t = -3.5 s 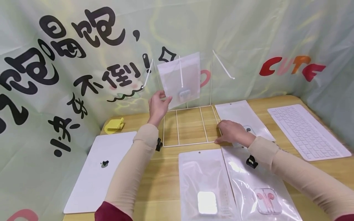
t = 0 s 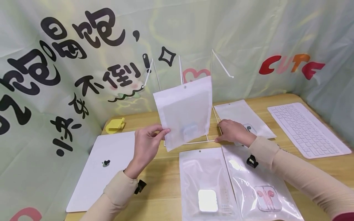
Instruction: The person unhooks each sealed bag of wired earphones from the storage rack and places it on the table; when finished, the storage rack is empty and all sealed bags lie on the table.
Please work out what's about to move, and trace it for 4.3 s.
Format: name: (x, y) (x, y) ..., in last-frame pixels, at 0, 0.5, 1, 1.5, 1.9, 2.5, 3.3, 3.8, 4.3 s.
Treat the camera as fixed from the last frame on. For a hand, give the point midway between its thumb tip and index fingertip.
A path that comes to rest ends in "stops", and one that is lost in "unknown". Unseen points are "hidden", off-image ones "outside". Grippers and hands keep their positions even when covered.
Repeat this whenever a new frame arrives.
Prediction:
sealed bag with blue earphones: (185, 114) (178, 125) (156, 146) (150, 164) (153, 174) (156, 183) stops
left hand: (172, 131) (164, 143) (144, 160) (136, 172) (136, 180) (139, 188) (139, 191) (135, 186) (147, 169)

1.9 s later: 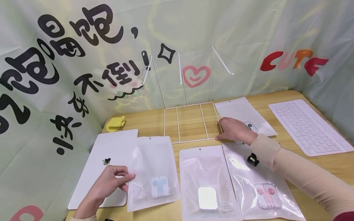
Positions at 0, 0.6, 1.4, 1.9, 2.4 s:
sealed bag with blue earphones: (153, 173) (156, 181) stops
left hand: (136, 179) (139, 186) (139, 189) (135, 184) (147, 168)

